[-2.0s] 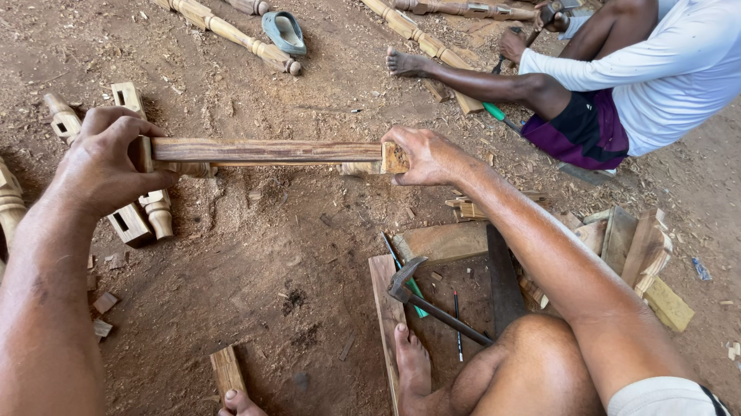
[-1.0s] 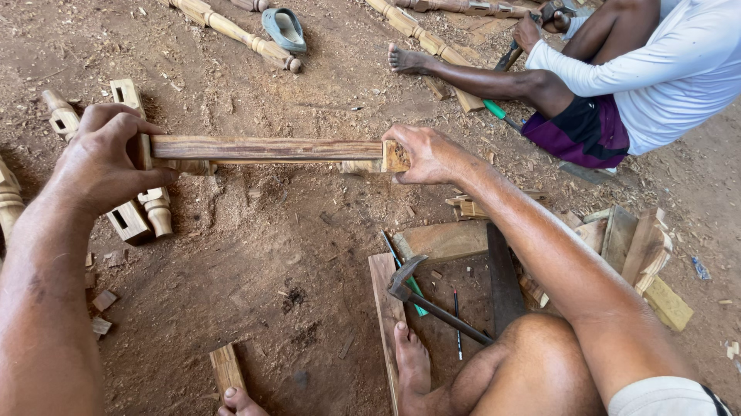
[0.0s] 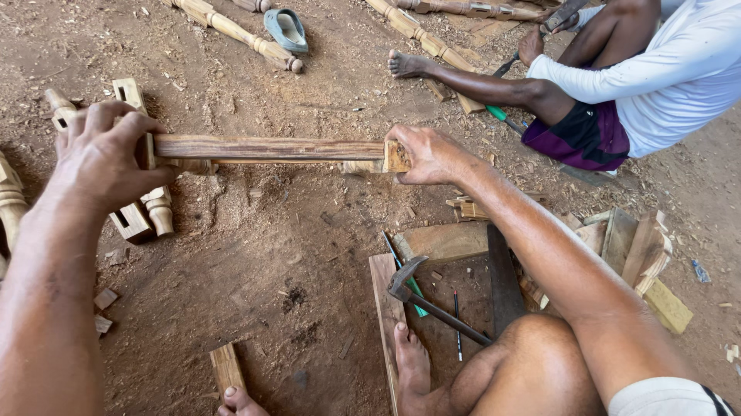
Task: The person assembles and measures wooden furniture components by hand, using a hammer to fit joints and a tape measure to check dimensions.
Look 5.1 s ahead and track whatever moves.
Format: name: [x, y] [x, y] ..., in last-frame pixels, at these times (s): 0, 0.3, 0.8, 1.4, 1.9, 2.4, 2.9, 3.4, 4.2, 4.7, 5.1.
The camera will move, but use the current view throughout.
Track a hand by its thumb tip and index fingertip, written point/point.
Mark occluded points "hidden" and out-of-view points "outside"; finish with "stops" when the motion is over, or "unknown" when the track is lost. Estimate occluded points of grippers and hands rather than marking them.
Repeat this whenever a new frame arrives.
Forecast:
wooden frame with two turned legs and two rails: [271, 151] [269, 154] [267, 154] [270, 155] [269, 169] [277, 259] [278, 269] [273, 277] [285, 284] [290, 283] [282, 280]
left hand: [170, 183]/[153, 132] [226, 172]/[218, 154] [228, 163]/[218, 143] [227, 166]/[218, 147] [214, 193]/[212, 156] [163, 313]/[173, 312] [186, 320]/[183, 321] [193, 329]/[178, 327] [197, 326]/[191, 325] [198, 324]/[187, 319] [184, 321]/[180, 330]
right hand: [397, 183]/[392, 142] [388, 184]/[393, 143] [396, 177]/[392, 142] [398, 179]/[396, 145] [405, 193]/[396, 164] [394, 322]/[398, 266] [376, 294]/[376, 285] [363, 315]/[377, 308] [362, 317]/[378, 305] [367, 321]/[370, 319] [360, 312]/[360, 310]

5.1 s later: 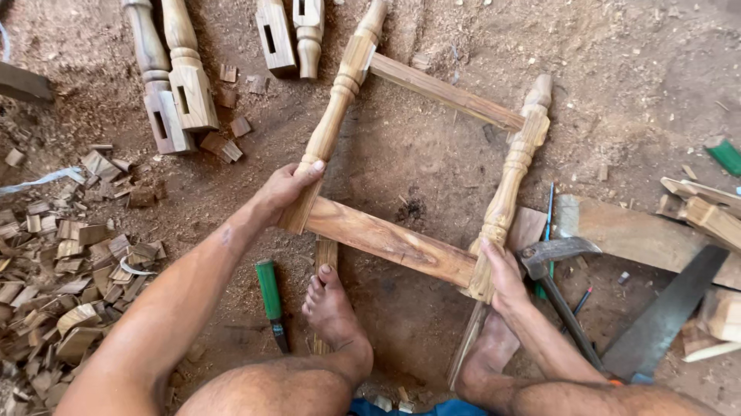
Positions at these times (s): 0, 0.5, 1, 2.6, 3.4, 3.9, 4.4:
wooden frame with two turned legs and two rails: [419, 170] [427, 171] [560, 73] outside hidden hidden hidden
left hand: [317, 170]/[309, 172] [298, 197]/[298, 189] [201, 143]/[259, 135] unknown
right hand: [483, 244]/[480, 238] [516, 249]/[510, 236] outside/[702, 152] outside unknown

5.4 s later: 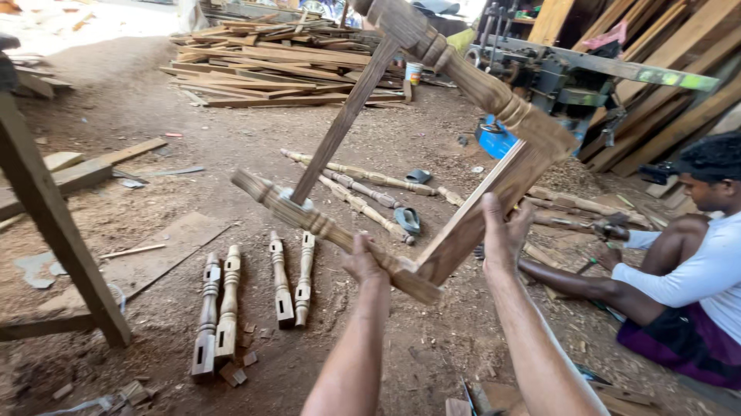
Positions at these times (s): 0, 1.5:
wooden frame with two turned legs and two rails: [411, 168] [365, 294]
left hand: [365, 235]/[360, 235] [386, 228]/[377, 226]
right hand: [491, 196]/[521, 199] [420, 254]/[425, 217]

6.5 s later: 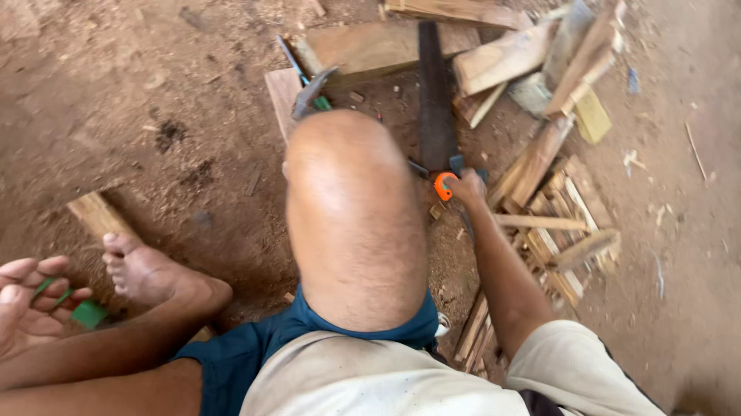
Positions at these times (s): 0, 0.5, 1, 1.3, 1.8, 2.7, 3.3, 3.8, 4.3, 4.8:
orange tape measure: [446, 185] [340, 154] [106, 87] outside outside hidden hidden hidden hidden hidden
left hand: outside outside [93, 385]/[95, 377] outside outside outside outside outside outside outside
right hand: [439, 177]/[456, 174] [205, 215]/[215, 210] [67, 227]/[77, 223] outside outside unknown

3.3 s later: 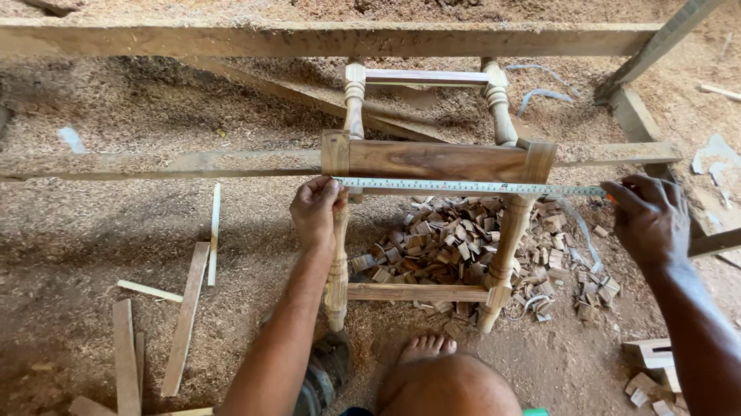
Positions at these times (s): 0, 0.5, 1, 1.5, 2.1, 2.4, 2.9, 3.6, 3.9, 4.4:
orange tape measure: [614, 195] [611, 208] [616, 204] [622, 202] [616, 198] [615, 196] [614, 194] [615, 198] [630, 185] [618, 206]
left hand: [334, 182]/[333, 181] [334, 187]/[333, 185] [339, 188]/[338, 186] [331, 180]/[329, 178] [329, 182]/[331, 180] [330, 183]/[331, 182] [331, 184]/[332, 183] [330, 180]/[331, 179] [341, 169]/[337, 165] [391, 192]/[394, 193]
right hand: [619, 199]/[606, 196] [614, 210]/[603, 204] [629, 211]/[616, 207] [608, 210]/[595, 200] [599, 205]/[582, 194] [600, 203]/[579, 192] [599, 203]/[578, 192] [602, 206]/[582, 193] [609, 196]/[592, 188] [624, 212]/[610, 197]

